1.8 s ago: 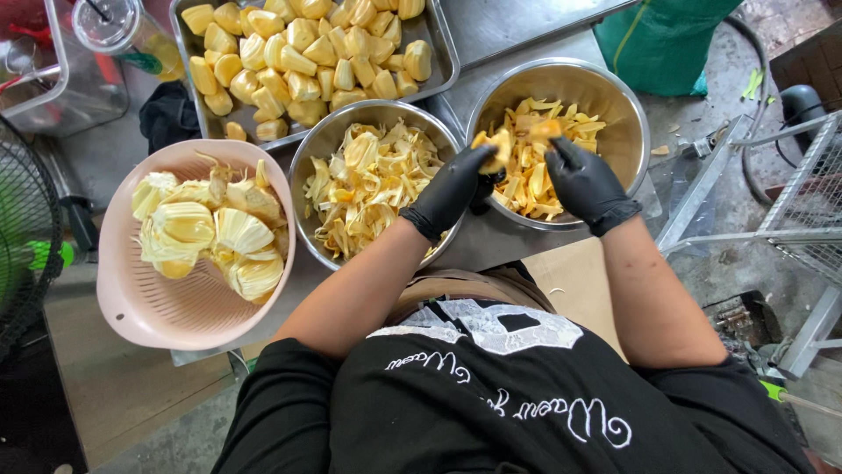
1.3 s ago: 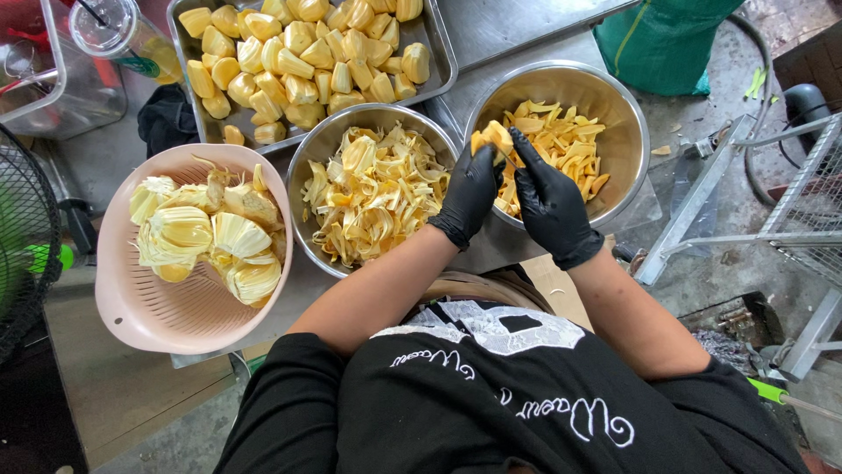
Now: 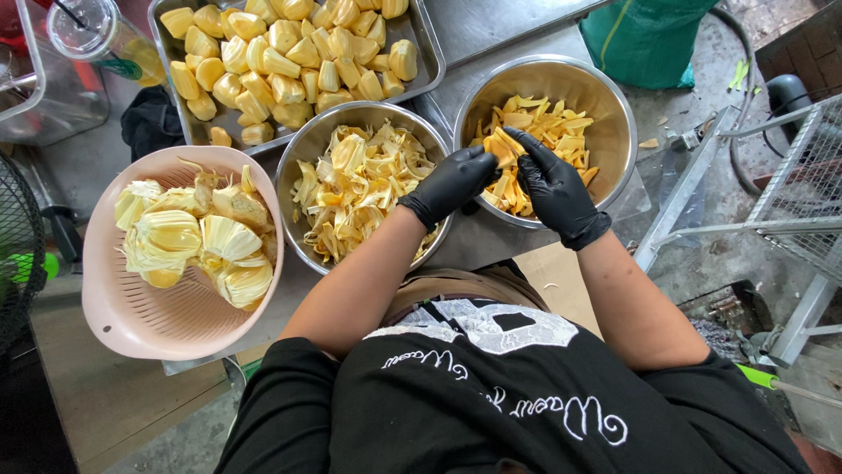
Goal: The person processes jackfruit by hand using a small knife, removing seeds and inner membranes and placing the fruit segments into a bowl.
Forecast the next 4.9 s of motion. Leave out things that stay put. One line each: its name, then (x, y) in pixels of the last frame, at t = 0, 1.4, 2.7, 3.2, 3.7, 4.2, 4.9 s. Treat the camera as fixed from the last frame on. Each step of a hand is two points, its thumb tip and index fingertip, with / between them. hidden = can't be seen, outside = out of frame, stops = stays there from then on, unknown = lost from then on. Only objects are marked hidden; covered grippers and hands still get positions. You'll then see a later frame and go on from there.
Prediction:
small red-handled knife: (521, 161) (542, 156) (590, 162) (484, 186) (390, 204) (396, 197) (427, 189)
yellow jackfruit flesh piece: (500, 145) (487, 134) hidden hidden hidden hidden hidden
jackfruit pod: (347, 153) (347, 153) (347, 153) (334, 163) (277, 230) (284, 262) (251, 247)
left hand: (494, 156)/(497, 168) (485, 145)/(491, 162) (346, 161)/(354, 151) (381, 166)/(364, 132) (387, 188)/(366, 159) (394, 208)/(377, 177) (358, 197)/(356, 172)
right hand: (518, 163)/(506, 132) (538, 167)/(544, 122) (589, 139)/(567, 128) (491, 189)/(471, 165) (406, 213)/(376, 170) (393, 207)/(374, 176) (431, 167)/(421, 170)

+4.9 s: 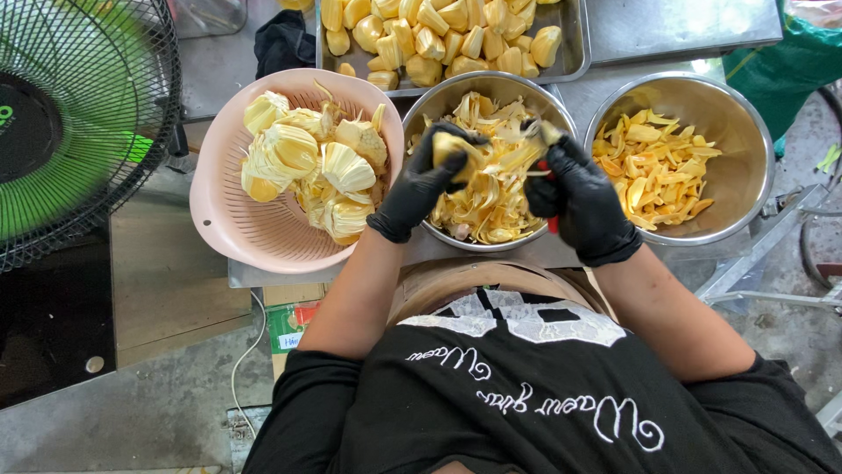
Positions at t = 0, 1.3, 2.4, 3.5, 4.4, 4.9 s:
small red-handled knife: (543, 171) (561, 123) (524, 152) (486, 191) (519, 176) (538, 173)
jackfruit pod: (454, 151) (441, 159) (433, 167) (444, 180) (447, 169) (425, 153)
left hand: (468, 163)/(469, 141) (434, 158)/(472, 140) (444, 156)/(467, 135) (482, 197)/(473, 169) (477, 190)/(480, 148) (438, 163)/(445, 125)
right hand: (554, 150)/(545, 151) (540, 131)/(535, 130) (518, 159)/(507, 121) (496, 202)/(477, 158) (530, 167)/(513, 164) (544, 162)/(526, 143)

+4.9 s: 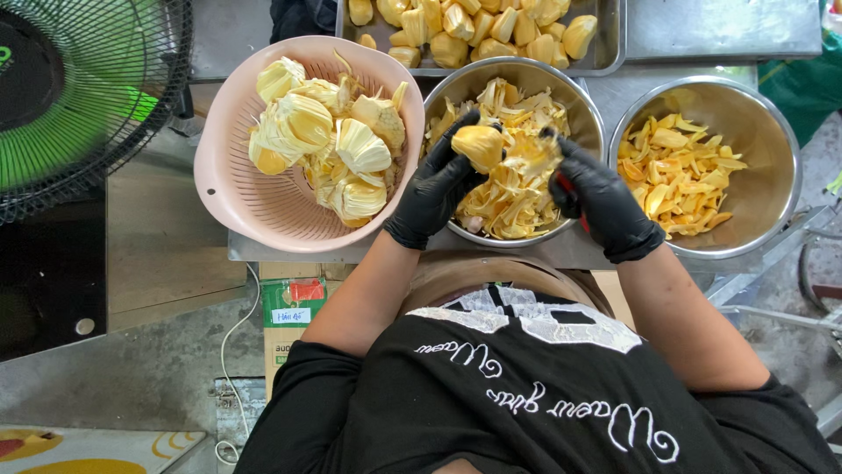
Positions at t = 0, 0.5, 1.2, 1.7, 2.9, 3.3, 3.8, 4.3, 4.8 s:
small red-handled knife: (559, 174) (547, 166) (529, 167) (550, 160) (541, 163) (552, 179) (552, 163) (535, 168) (521, 170)
jackfruit pod: (478, 146) (481, 157) (482, 172) (483, 174) (471, 156) (457, 144) (464, 153) (481, 159) (485, 159)
left hand: (460, 155)/(470, 116) (470, 159)/(481, 137) (501, 193)/(486, 150) (497, 197)/(488, 160) (466, 161)/(469, 133) (436, 135)/(456, 119) (444, 141)/(471, 119) (475, 169)/(480, 130) (482, 175)/(482, 135)
right hand: (568, 163)/(550, 142) (516, 177)/(516, 149) (512, 178)/(518, 158) (524, 169)/(527, 155) (505, 187)/(512, 145) (543, 157)/(524, 160) (518, 166)/(528, 156) (503, 177)/(498, 141) (503, 170)/(501, 144)

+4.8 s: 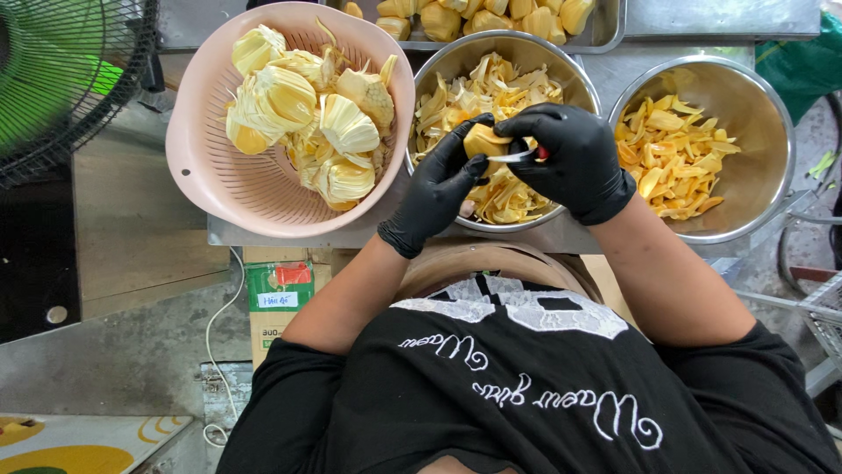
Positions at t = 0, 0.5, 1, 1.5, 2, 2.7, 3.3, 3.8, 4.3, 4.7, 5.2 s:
small red-handled knife: (524, 155) (662, 122) (705, 148) (550, 171) (523, 170) (555, 164) (513, 175) (527, 163) (529, 158) (543, 157) (552, 145)
jackfruit pod: (484, 144) (499, 182) (470, 130) (489, 152) (487, 149) (488, 131) (496, 168) (500, 161) (490, 151) (463, 121) (483, 136)
left hand: (481, 160)/(482, 118) (486, 196)/(513, 163) (449, 132)/(489, 121) (468, 146)/(496, 107) (485, 161)/(486, 108) (474, 137)/(476, 103) (502, 195)/(492, 119) (487, 188)/(502, 128) (481, 150)/(489, 150) (451, 124)/(456, 107) (500, 172)/(496, 135)
right hand: (504, 155)/(503, 127) (631, 110)/(616, 99) (678, 150)/(698, 119) (507, 174)/(511, 133) (535, 177)/(511, 135) (530, 164)/(532, 120) (511, 190)/(494, 137) (511, 175)/(498, 152) (511, 180)/(499, 160) (517, 175)/(508, 155) (523, 162)/(510, 147)

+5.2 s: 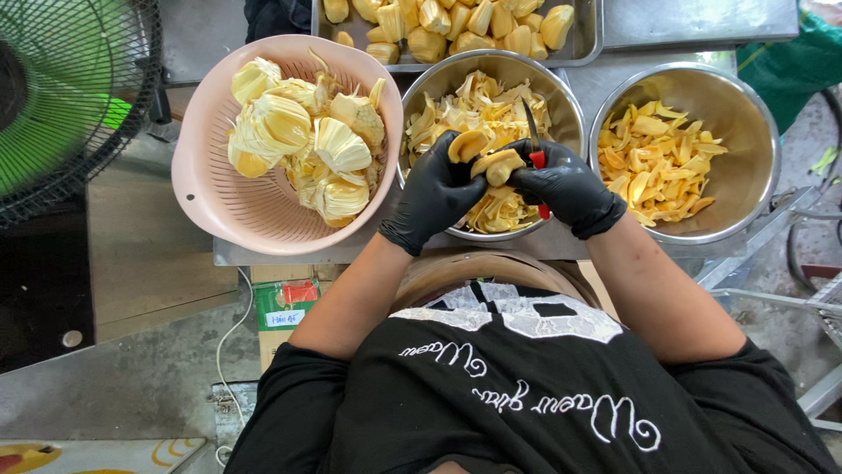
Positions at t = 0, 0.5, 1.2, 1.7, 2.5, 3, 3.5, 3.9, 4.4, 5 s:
small red-handled knife: (537, 153) (516, 172) (534, 156) (614, 158) (609, 159) (645, 181) (695, 180) (655, 179) (638, 161) (620, 155)
jackfruit pod: (470, 147) (470, 148) (471, 134) (556, 114) (615, 123) (641, 131) (593, 146) (557, 157) (587, 142) (616, 142)
left hand: (487, 182)/(482, 146) (480, 172)/(478, 147) (486, 150)/(472, 122) (567, 141)/(567, 124) (608, 135)/(600, 120) (640, 146)/(644, 127) (537, 136)/(550, 128) (533, 167)/(547, 162) (585, 155)/(593, 122) (612, 159)/(621, 119)
right hand: (510, 171)/(497, 157) (487, 178)/(490, 145) (503, 164)/(510, 127) (589, 144)/(591, 123) (617, 150)/(608, 116) (676, 153)/(668, 136) (680, 168)/(684, 169) (633, 175)/(633, 146) (613, 157)/(636, 118) (626, 147)/(624, 126)

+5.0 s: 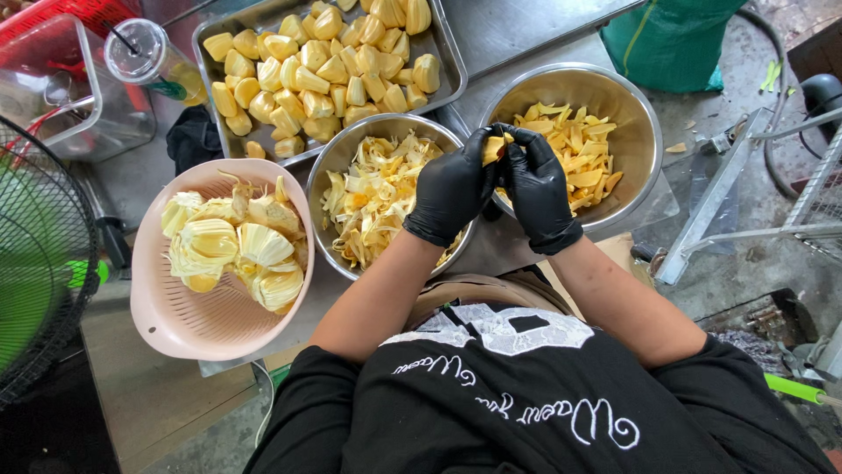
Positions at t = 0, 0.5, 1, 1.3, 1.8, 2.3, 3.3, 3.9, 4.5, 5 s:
small red-handled knife: (507, 155) (528, 148) (541, 144) (558, 150) (513, 152) (522, 148) (510, 146) (511, 160) (531, 149) (502, 162)
jackfruit pod: (493, 147) (489, 132) (521, 137) (496, 130) (503, 139) (507, 136) (489, 138) (484, 131) (501, 173) (478, 133)
left hand: (498, 163)/(489, 127) (489, 145)/(485, 113) (522, 153)/(517, 119) (498, 135)/(497, 103) (499, 157)/(500, 131) (501, 150)/(505, 125) (485, 146)/(493, 143) (479, 138)/(483, 128) (492, 167)/(500, 165) (477, 137)/(480, 125)
right hand: (507, 147)/(500, 129) (526, 161)/(528, 118) (537, 140)/(536, 124) (551, 149)/(561, 117) (510, 154)/(506, 128) (521, 152)/(522, 131) (507, 154)/(499, 125) (517, 167)/(515, 126) (529, 145)/(520, 133) (505, 169)/(502, 130)

